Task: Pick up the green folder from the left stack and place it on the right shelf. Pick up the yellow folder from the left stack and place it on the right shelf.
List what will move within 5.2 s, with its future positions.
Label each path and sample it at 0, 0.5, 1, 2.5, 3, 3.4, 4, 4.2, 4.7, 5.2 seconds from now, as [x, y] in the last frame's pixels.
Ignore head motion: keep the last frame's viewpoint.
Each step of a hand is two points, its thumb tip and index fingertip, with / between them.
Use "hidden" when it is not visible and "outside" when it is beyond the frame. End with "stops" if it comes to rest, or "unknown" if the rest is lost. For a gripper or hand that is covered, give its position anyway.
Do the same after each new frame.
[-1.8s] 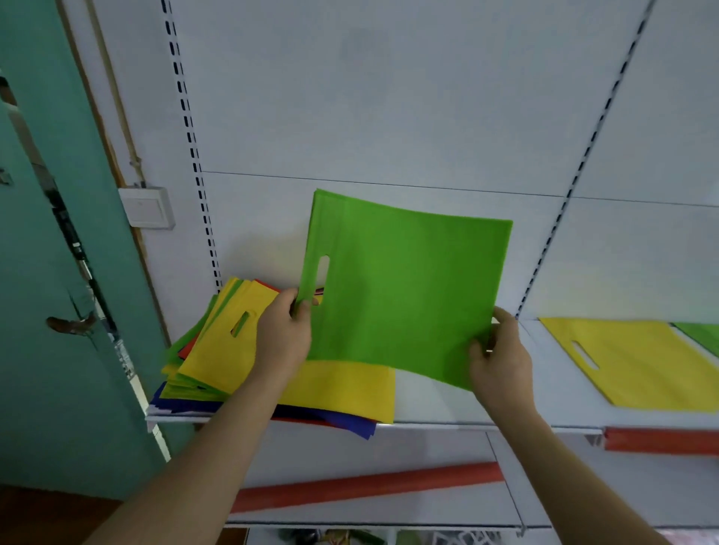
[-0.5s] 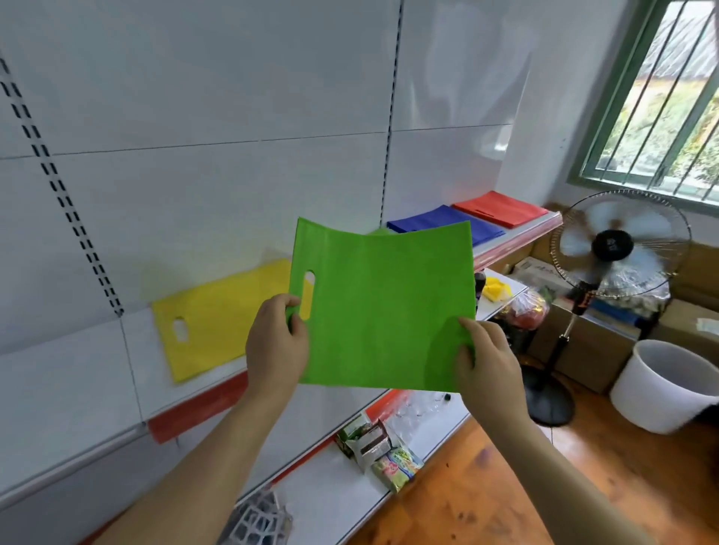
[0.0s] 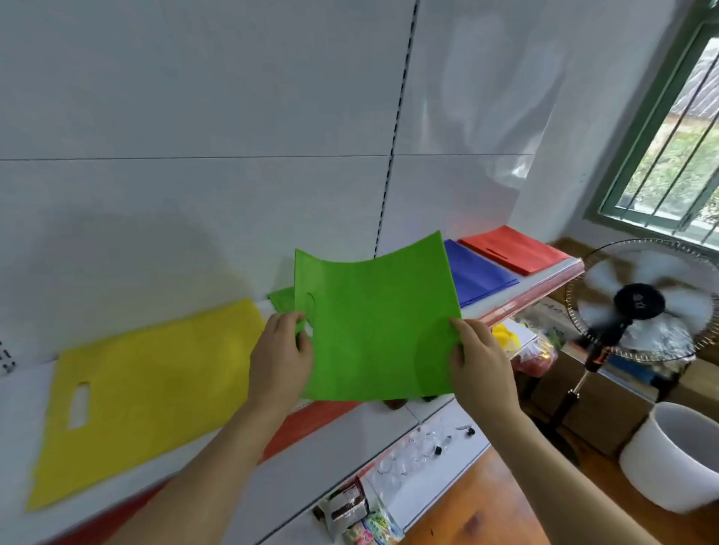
green handled bag: [377, 326] [372, 306] [375, 302] [346, 314] stops
left hand: [300, 335]/[300, 317] [304, 336]/[290, 321] [308, 337]/[292, 341] outside unknown
right hand: [464, 354]/[457, 327] [419, 308]/[414, 292] [403, 310]/[403, 301] outside/[34, 460] outside unknown

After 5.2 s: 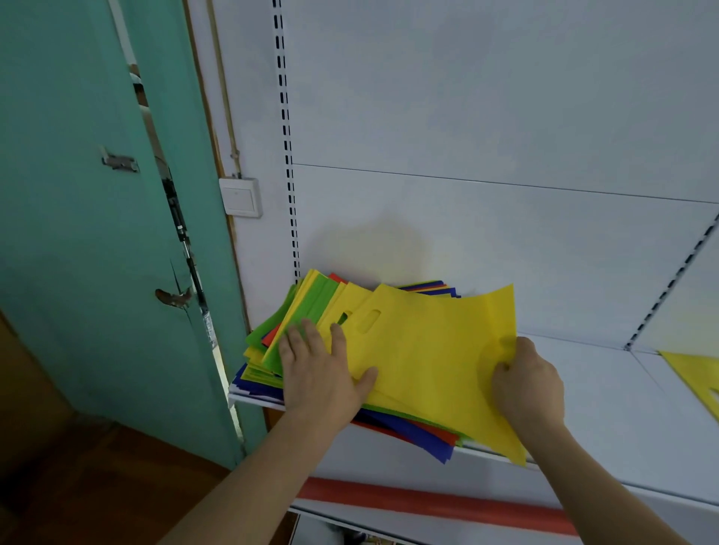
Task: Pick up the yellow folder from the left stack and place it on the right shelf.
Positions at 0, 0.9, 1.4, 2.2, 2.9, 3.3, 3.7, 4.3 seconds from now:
bunch of yellow handled bags: [427, 360] [461, 356] [490, 302] [500, 292] outside outside [708, 422] [684, 416]
left hand: [376, 365]/[332, 322] [379, 343]/[348, 325] [382, 275]/[386, 281] [416, 289]/[421, 290] outside outside [704, 403]/[683, 397] outside/[690, 424]
right hand: [514, 373]/[513, 363] [539, 363]/[540, 347] [580, 333]/[578, 338] [598, 372]/[602, 375] outside outside outside outside

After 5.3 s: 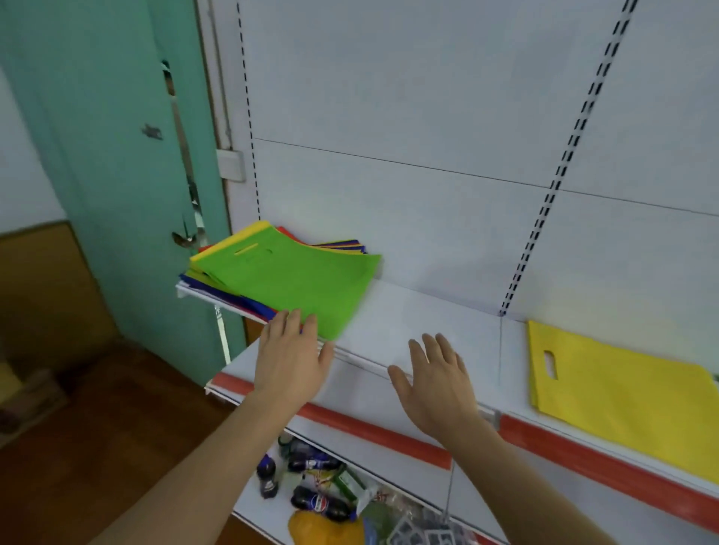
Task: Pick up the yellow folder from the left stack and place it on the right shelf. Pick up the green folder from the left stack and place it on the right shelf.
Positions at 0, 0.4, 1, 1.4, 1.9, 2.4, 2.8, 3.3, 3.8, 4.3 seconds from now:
bunch of green handled bags: [294, 278] [294, 278] [306, 286] [315, 292] [342, 264] [357, 255] [408, 276] [686, 483] outside outside
left hand: [328, 344]/[309, 319] [267, 309]/[251, 296] [274, 280]/[249, 261] [276, 285]/[262, 263] [275, 249]/[270, 239] [280, 249]/[289, 243] [326, 252]/[335, 256] [526, 377]/[539, 354] outside outside
right hand: [395, 368]/[416, 342] [335, 313]/[359, 305] [354, 294]/[366, 288] [362, 303]/[372, 292] [380, 274]/[379, 277] [390, 314]/[387, 307] [459, 349]/[478, 321] outside outside outside

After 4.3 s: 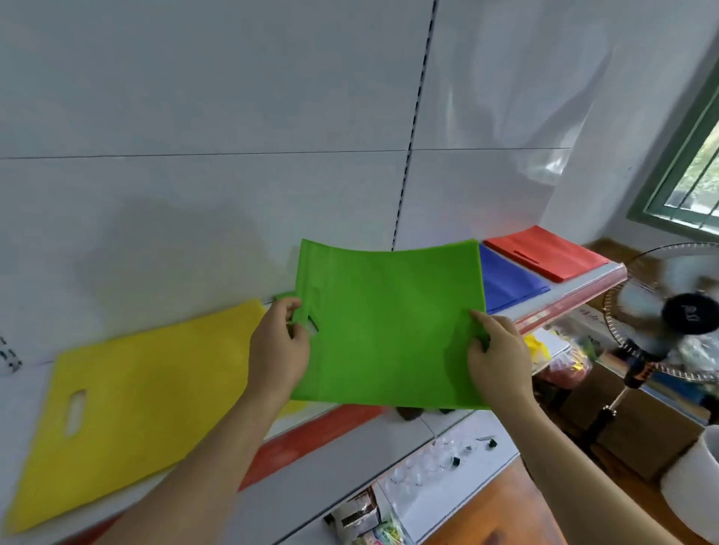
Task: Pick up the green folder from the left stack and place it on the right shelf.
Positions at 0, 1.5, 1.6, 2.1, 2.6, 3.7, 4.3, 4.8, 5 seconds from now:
bunch of green handled bags: [390, 326] [367, 313] stops
left hand: [295, 327]/[297, 306] [292, 337]/[256, 326] [275, 343]/[234, 332] outside unknown
right hand: [481, 347]/[475, 314] [379, 314]/[379, 289] [364, 320]/[364, 293] [142, 462]/[158, 399] outside outside outside outside outside

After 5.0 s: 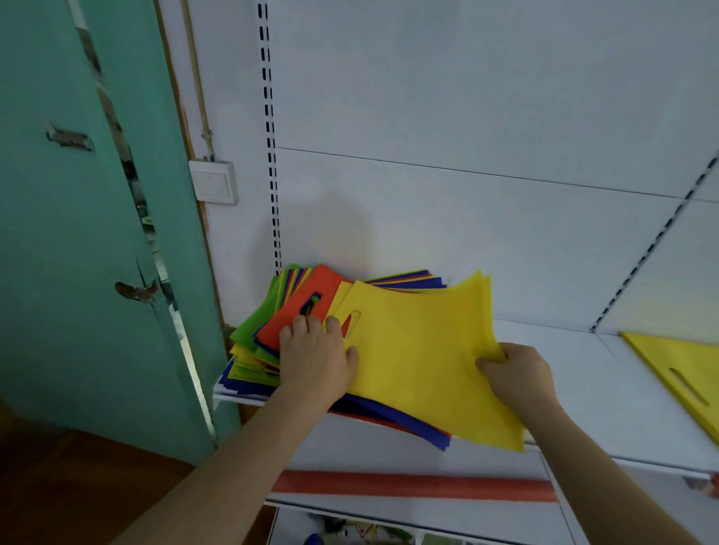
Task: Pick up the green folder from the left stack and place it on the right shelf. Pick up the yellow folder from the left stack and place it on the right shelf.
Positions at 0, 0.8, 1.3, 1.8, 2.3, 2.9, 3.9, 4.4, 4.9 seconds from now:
bunch of yellow handled bags: [425, 354] [475, 298] [673, 375] outside outside outside [695, 376] stops
left hand: [353, 347]/[329, 326] [366, 291]/[374, 296] [515, 327]/[521, 322] [702, 404]/[712, 381] [680, 379]/[674, 372] [681, 404]/[648, 396] [599, 405]/[555, 377] [443, 406]/[402, 380] [358, 360]/[326, 342]
right hand: [484, 363]/[488, 363] [538, 368]/[539, 380] outside outside outside outside [712, 429]/[698, 395] [526, 411]/[518, 373] [413, 377]/[408, 340]

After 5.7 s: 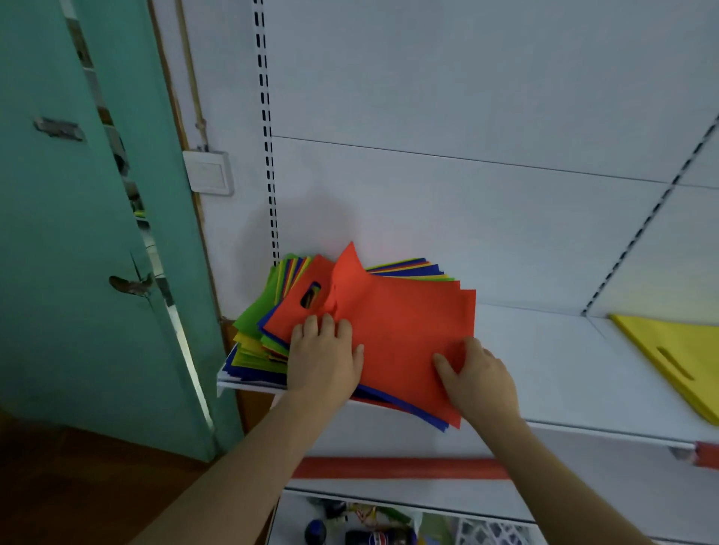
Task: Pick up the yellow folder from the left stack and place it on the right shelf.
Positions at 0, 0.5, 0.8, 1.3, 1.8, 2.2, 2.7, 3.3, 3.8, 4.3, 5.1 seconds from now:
red handled bags: [388, 337] [399, 336] [402, 337] [415, 329] [436, 285] [445, 264] [547, 317] outside outside outside outside
left hand: [360, 348]/[340, 328] [360, 348]/[327, 313] [361, 349]/[342, 312] [368, 348]/[329, 328] [338, 277]/[350, 273] [346, 274]/[354, 277] [433, 291]/[435, 264] outside outside outside outside
right hand: [441, 359]/[465, 352] [460, 346]/[479, 335] [473, 351]/[486, 328] [494, 341]/[490, 340] [535, 302]/[538, 299] [518, 329]/[513, 331] [660, 392]/[697, 363] outside outside outside outside

